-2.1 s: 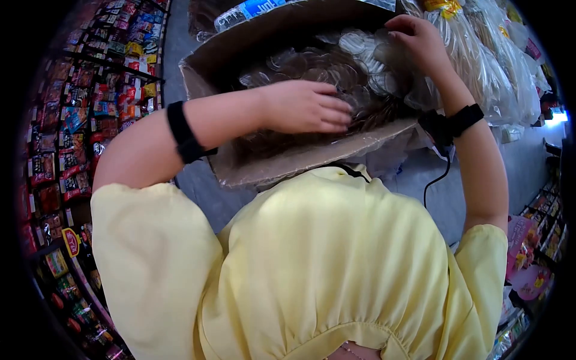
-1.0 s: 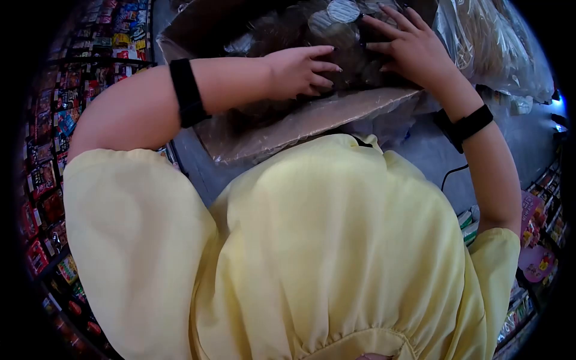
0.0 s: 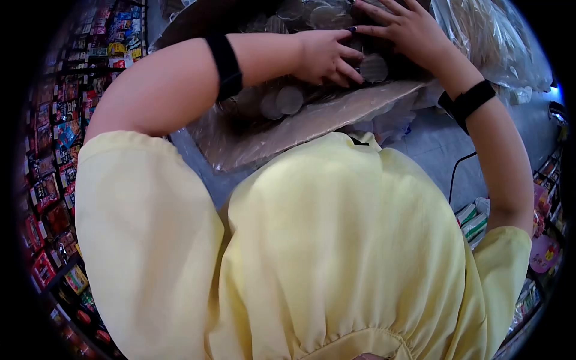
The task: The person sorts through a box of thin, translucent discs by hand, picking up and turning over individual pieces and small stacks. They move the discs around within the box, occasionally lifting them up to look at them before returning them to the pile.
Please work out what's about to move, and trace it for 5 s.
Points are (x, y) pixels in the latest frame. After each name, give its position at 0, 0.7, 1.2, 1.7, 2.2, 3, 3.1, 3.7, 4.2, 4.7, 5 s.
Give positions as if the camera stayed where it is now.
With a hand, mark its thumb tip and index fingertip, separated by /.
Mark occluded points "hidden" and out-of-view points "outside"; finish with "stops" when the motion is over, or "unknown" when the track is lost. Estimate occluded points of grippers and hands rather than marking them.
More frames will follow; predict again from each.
pile of translucent discs: (320, 58) (319, 59) (302, 54) (289, 61) (287, 59) (295, 53) stops
small stack of translucent discs: hidden hidden hidden hidden (332, 17) (350, 11) (350, 8) outside outside outside outside
left hand: (319, 83)/(349, 86) (283, 81)/(311, 79) (254, 83)/(277, 71) (243, 92)/(269, 74) (246, 110)/(277, 86) outside outside outside outside (324, 16)/(327, 15) (338, 20)/(334, 25)
right hand: (386, 43)/(362, 27) (373, 67)/(356, 57) (323, 67)/(304, 30) (304, 72)/(310, 57) (341, 31)/(350, 29) (357, 7)/outside outside outside outside outside/(341, 20) (344, 4)/(347, 20)

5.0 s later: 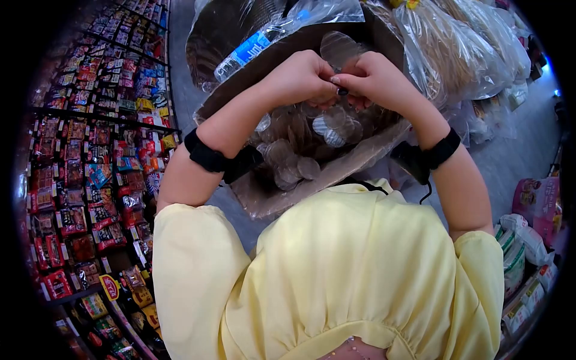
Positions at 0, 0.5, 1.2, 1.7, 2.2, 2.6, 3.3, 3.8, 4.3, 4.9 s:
small stack of translucent discs: (342, 54) (342, 57) (350, 78) (349, 80) hidden hidden hidden hidden hidden hidden
translucent ribbed disc: hidden hidden hidden hidden hidden hidden hidden hidden (281, 106) (319, 95)
left hand: (334, 90)/(333, 94) (336, 90)/(335, 91) (321, 83)/(314, 82) (335, 94)/(331, 94) (344, 87)/(341, 88) (339, 84)/(337, 86) (287, 89)/(297, 71) (274, 128)/(295, 122) (274, 93)/(272, 94) (332, 97)/(330, 101)
right hand: (335, 78)/(341, 89) (339, 77)/(346, 79) (338, 83)/(343, 99) (337, 83)/(344, 90) (341, 76)/(346, 77) (345, 74)/(350, 76) (356, 79)/(358, 55) (358, 119)/(354, 109) (351, 110)/(351, 102) (330, 84)/(335, 86)

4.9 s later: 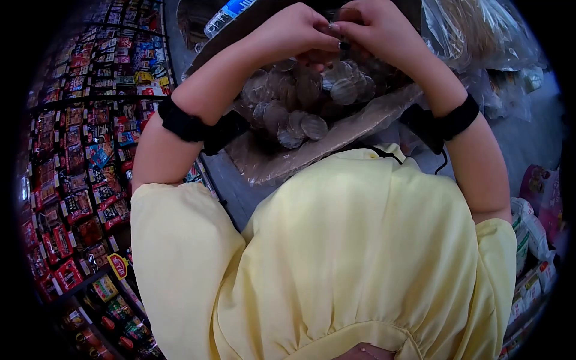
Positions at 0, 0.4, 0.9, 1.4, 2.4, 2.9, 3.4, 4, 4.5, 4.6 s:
pile of translucent discs: (315, 88) (315, 88) (313, 81) (316, 82) (321, 77) (320, 80) (313, 86) (292, 92) (293, 89) (295, 86)
left hand: (340, 46)/(338, 51) (287, 43)/(291, 36) (285, 42)/(281, 37) (286, 85)/(303, 83) (300, 3)/outside (318, 112)/(337, 96) (273, 123)/(286, 115) (253, 107)/(253, 96) (255, 100)/(252, 91) (257, 98)/(254, 90)
right hand: (337, 30)/(343, 33) (378, 36)/(375, 17) (376, 57)/(377, 36) (379, 52)/(380, 41) (379, 27)/(376, 30) (370, 40)/(368, 34) (365, 57)/(364, 50) (351, 92)/(329, 99) (367, 75)/(357, 75) (348, 87)/(343, 85)

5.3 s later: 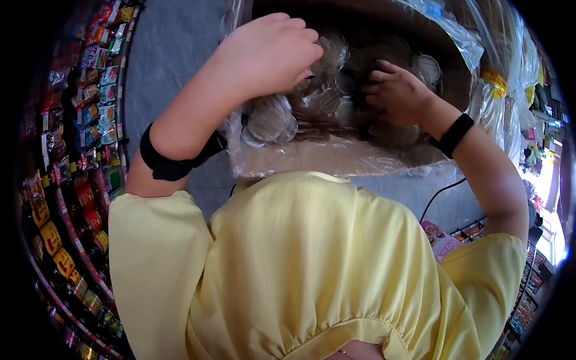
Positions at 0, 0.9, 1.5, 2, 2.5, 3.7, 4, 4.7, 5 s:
pile of translucent discs: (335, 92) (345, 94) (354, 98) (347, 93) (354, 101) (343, 98) (339, 95) (343, 97) (339, 94)
right hand: (383, 114)/(375, 100) (397, 106)/(401, 89) (430, 74)/(430, 68) (352, 51)/(358, 30) (409, 66)/(409, 57) (348, 76)/(330, 62) (351, 107)/(339, 91) (353, 92)/(337, 67) (341, 101)/(321, 74)

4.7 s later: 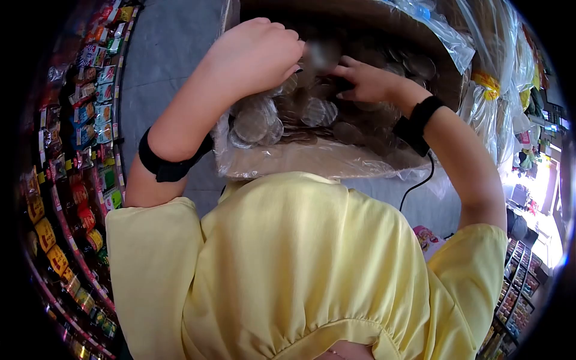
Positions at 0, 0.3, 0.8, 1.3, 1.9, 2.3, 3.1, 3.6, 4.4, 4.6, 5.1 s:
pile of translucent discs: (328, 99) (325, 97) (321, 94) (322, 94) (320, 92) (319, 94) (321, 97) (329, 104) (350, 112) stops
small stack of translucent discs: hidden hidden hidden hidden hidden hidden hidden (370, 60) (433, 80) (440, 93) (436, 102)
translucent ribbed disc: hidden hidden hidden hidden hidden hidden hidden hidden (418, 64) (418, 72) (396, 55)
right hand: (341, 94)/(325, 70) (328, 103)/(309, 77) (325, 92)/(326, 60) (329, 68)/(317, 50) (314, 88)/(320, 77) (320, 101)/(320, 83) (315, 97)/(309, 83) (380, 63)/(383, 46) (442, 78)/(438, 65) (443, 87)/(442, 69) (449, 100)/(446, 83)

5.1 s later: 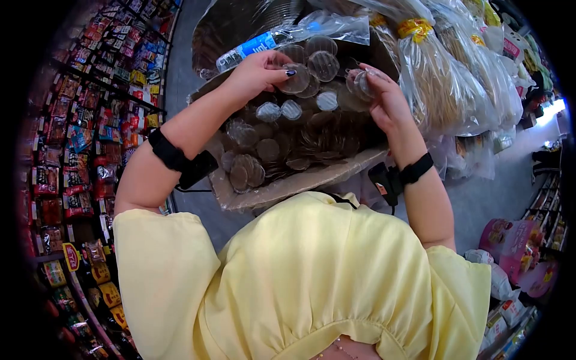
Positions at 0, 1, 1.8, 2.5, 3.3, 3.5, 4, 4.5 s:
pile of translucent discs: (297, 135) (297, 135) (297, 135) (297, 135) (301, 136) (304, 131) (303, 133) (309, 128)
small stack of translucent discs: (362, 85) (346, 64) (350, 62) (342, 76) hidden hidden hidden hidden
translucent ribbed disc: (293, 78) (311, 60) (320, 70) (316, 81) hidden hidden hidden hidden
left hand: (290, 73)/(292, 65) (307, 67)/(305, 48) (323, 71)/(319, 76) (322, 80)/(319, 82) (317, 118)/(336, 107) (280, 112)/(287, 106) (295, 95)/(315, 90) (323, 156)/(341, 163)
right hand: (368, 73)/(360, 62) (341, 56)/(334, 53) (342, 66)/(343, 62) (333, 73)/(334, 78) (362, 105)/(365, 86) (359, 109)/(361, 95) (356, 113)/(364, 114) (375, 106)/(376, 113)

